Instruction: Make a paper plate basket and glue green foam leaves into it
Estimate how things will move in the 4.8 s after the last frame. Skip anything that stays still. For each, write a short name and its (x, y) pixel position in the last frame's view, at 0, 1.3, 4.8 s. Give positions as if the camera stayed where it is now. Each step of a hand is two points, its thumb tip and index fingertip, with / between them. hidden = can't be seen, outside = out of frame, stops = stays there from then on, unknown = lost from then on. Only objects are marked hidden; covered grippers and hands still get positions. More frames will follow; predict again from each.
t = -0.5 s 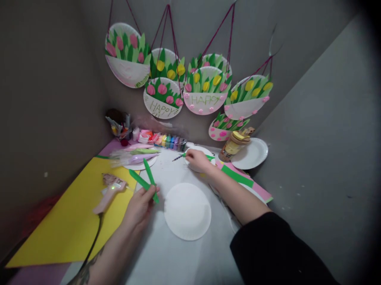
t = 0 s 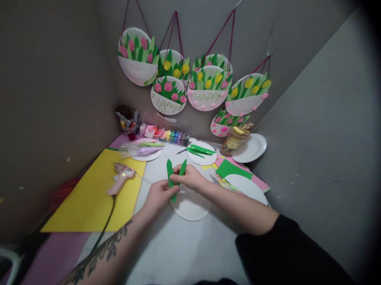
white paper plate basket: (192, 203) (197, 200) (175, 231)
pink hot glue gun: (123, 177) (123, 177) (219, 188)
green foam leaf: (170, 176) (211, 192) (169, 187)
green foam leaf: (182, 169) (242, 244) outside
left hand: (179, 187)/(175, 191) (191, 222)/(193, 203) (174, 196)/(171, 196)
right hand: (171, 178)/(172, 178) (223, 187)/(229, 190) (211, 201)/(209, 196)

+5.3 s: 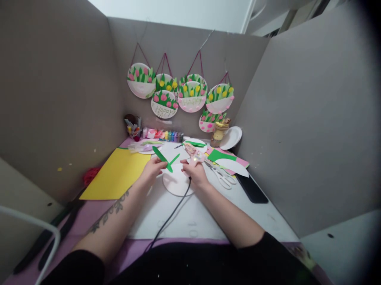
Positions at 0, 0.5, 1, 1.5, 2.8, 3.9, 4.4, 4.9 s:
pink hot glue gun: (195, 156) (186, 164) (184, 168) (181, 173) (180, 175) hidden (176, 182) (179, 176)
green foam leaf: (162, 158) (168, 161) (159, 164) (161, 166) (159, 165) (153, 162) stops
left hand: (167, 164)/(166, 162) (173, 166)/(169, 168) (161, 159)/(159, 160) (164, 162)/(162, 164) (162, 161)/(160, 162) (156, 157)/(153, 158) stops
right hand: (183, 166)/(184, 161) (175, 173)/(176, 173) (178, 175)/(177, 173) (175, 182)/(174, 174) (174, 184)/(171, 174) unknown

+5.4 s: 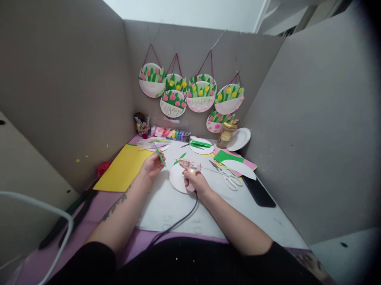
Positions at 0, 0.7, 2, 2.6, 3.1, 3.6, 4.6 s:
white paper plate basket: (182, 178) (182, 178) (182, 178) (188, 177) (194, 156) (192, 158) (198, 150)
pink hot glue gun: (192, 167) (193, 166) hidden (140, 158) stops
green foam leaf: (160, 156) (163, 153) (118, 143) (172, 167) (158, 150) (167, 157) (160, 157)
left hand: (162, 152)/(160, 153) (164, 151)/(160, 155) (117, 143)/(117, 146) (175, 167)/(171, 168) (161, 151)/(161, 152) (166, 156)/(167, 157) (165, 157)/(165, 156)

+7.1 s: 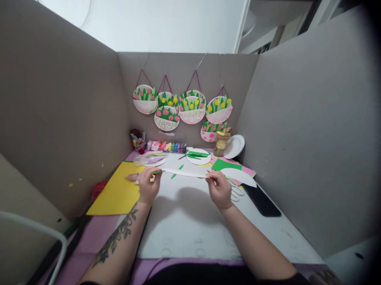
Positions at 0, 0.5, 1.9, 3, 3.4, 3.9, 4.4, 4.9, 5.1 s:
left hand: (160, 172)/(161, 172) (159, 171)/(160, 171) (163, 172)/(160, 165) (161, 174)/(160, 173) (160, 174)/(160, 173) (160, 174)/(161, 174) (161, 173)/(161, 173) (160, 171)/(159, 172) (158, 170)/(155, 166)

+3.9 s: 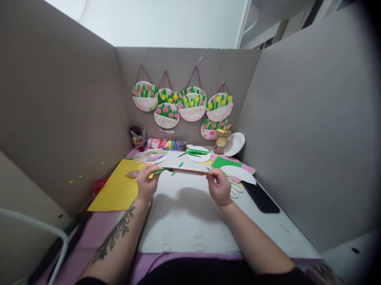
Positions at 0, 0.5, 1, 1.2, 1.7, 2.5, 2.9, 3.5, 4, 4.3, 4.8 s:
white paper plate basket: (185, 170) (184, 171) (184, 171) (183, 170) (182, 174) (184, 178) (184, 174) (185, 172) (185, 177) (188, 186) (189, 196)
green foam leaf: (159, 171) (164, 168) (160, 167) (161, 164) (166, 163) (164, 169) (163, 169) (161, 166) (165, 171) (169, 177) (171, 188)
left hand: (160, 171)/(161, 171) (161, 170)/(161, 171) (159, 169)/(158, 169) (158, 167)/(155, 164) (171, 175)/(168, 166) (167, 176)/(164, 165) (162, 170)/(159, 168) (166, 172)/(164, 165) (168, 178)/(165, 168) (161, 172)/(157, 165) (166, 187)/(166, 184)
right hand: (209, 175)/(208, 177) (208, 176)/(207, 178) (207, 176)/(206, 178) (205, 174)/(205, 175) (202, 175)/(205, 176) (202, 176)/(204, 176) (206, 175)/(206, 176) (204, 175)/(204, 176) (203, 175)/(205, 175) (206, 182)/(204, 177) (205, 188)/(206, 185)

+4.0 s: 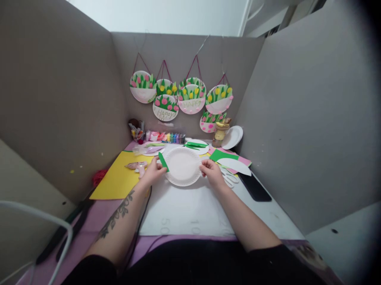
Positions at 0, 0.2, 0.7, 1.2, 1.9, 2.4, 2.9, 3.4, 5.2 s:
white paper plate basket: (182, 166) (185, 174) (186, 184) (182, 186) stops
pink hot glue gun: (138, 167) (138, 167) (138, 167) (138, 167) (138, 167) (137, 169) (162, 166) (203, 161) hidden
green foam leaf: (163, 162) (167, 168) (169, 178) stops
green foam leaf: (172, 160) (172, 160) (172, 160) (171, 163) (172, 164) (177, 165) (186, 165) (182, 164) (174, 158)
left hand: (166, 169)/(163, 159) (160, 164)/(155, 157) (165, 178)/(164, 175) (162, 177)/(163, 174) (155, 169)/(159, 168) (139, 164)/(135, 169) unknown
right hand: (200, 166)/(202, 166) (203, 173)/(202, 168) (202, 179)/(203, 176) (179, 163)/(174, 159) (181, 164)/(174, 161) (186, 167)/(181, 165) (162, 171)/(161, 172) (191, 165)/(191, 167) unknown

